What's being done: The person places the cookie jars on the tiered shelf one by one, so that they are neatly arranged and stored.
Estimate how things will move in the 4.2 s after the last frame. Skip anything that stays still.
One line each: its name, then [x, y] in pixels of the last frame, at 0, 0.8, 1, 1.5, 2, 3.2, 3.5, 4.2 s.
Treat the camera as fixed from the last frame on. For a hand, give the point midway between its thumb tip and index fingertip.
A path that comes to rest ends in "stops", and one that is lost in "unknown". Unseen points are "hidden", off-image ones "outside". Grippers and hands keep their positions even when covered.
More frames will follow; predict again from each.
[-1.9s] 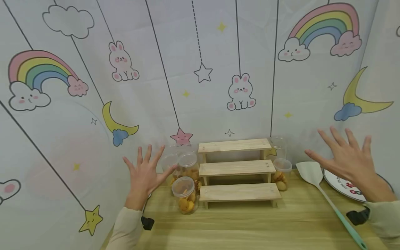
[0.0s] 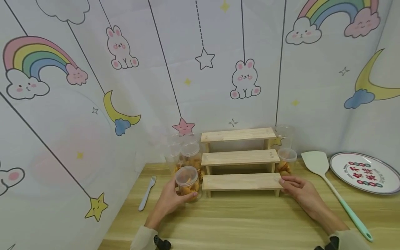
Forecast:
short clear jar of golden cookies: [188, 183] [189, 170] [197, 167] [221, 153] [233, 137] [253, 125] stops
left hand: [189, 180] [188, 170] [197, 168] [219, 152] [229, 132] [247, 128] stops

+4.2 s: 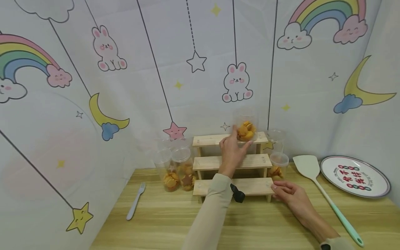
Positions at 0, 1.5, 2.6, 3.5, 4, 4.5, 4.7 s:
tall clear jar of round cookies: [169, 171] [169, 171] [166, 170] [162, 166] [155, 153] [163, 131] [177, 125]
left hand: [239, 132] [161, 149] [166, 173] [162, 169] [153, 157] [164, 138] [178, 133]

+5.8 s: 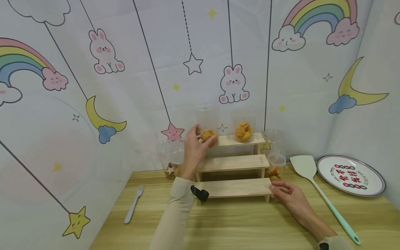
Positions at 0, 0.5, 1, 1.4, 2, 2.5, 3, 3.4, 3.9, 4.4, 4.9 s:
tall jar with brown star cookie: [183, 171] [183, 171] [183, 171] [183, 171] [183, 171] [183, 171] [181, 170] [181, 170] [173, 161] [175, 149] [207, 145]
left hand: [204, 130] [203, 136] [201, 136] [193, 138] [172, 162] [179, 173] [181, 176] [181, 176] [175, 168] [177, 155] [206, 152]

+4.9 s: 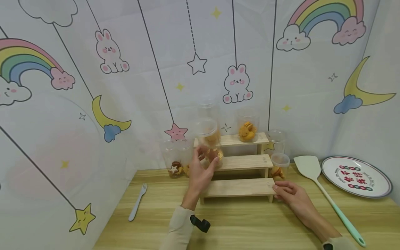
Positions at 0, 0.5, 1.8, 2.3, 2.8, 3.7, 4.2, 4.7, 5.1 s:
tall jar with brown star cookie: [210, 144] [245, 144] [252, 144] stops
tall jar with white star cookie: [172, 159] [172, 159] [172, 159] [172, 159] [172, 159] [169, 161] [166, 154] [172, 146] [185, 146]
left hand: [209, 151] [239, 152] [220, 156] [173, 155] [165, 160] [168, 163] [164, 157] [170, 150] [184, 150]

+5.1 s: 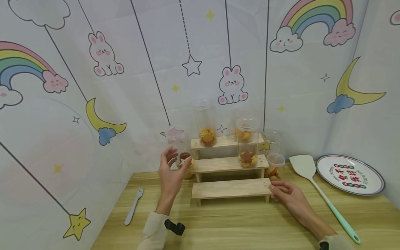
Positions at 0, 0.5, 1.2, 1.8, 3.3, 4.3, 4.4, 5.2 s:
tall jar with white star cookie: [181, 148] [202, 148] [209, 146] stops
tall clear jar of oblong cookies: [184, 161] [184, 161] [184, 161] [184, 161] [183, 161] [180, 164] [180, 165] [186, 171]
left hand: [180, 152] [197, 152] [204, 150] [203, 151] [180, 163] [179, 169] [179, 170] [185, 175]

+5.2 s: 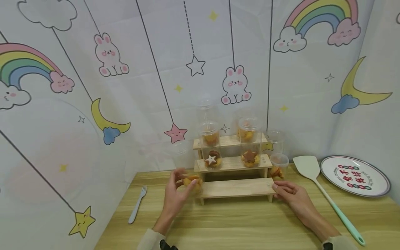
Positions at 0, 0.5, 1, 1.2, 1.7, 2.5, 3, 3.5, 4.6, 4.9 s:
tall clear jar of oblong cookies: [189, 170] [210, 173] stops
left hand: [188, 174] [206, 180] [208, 180] [208, 179] [197, 178] [196, 183] stops

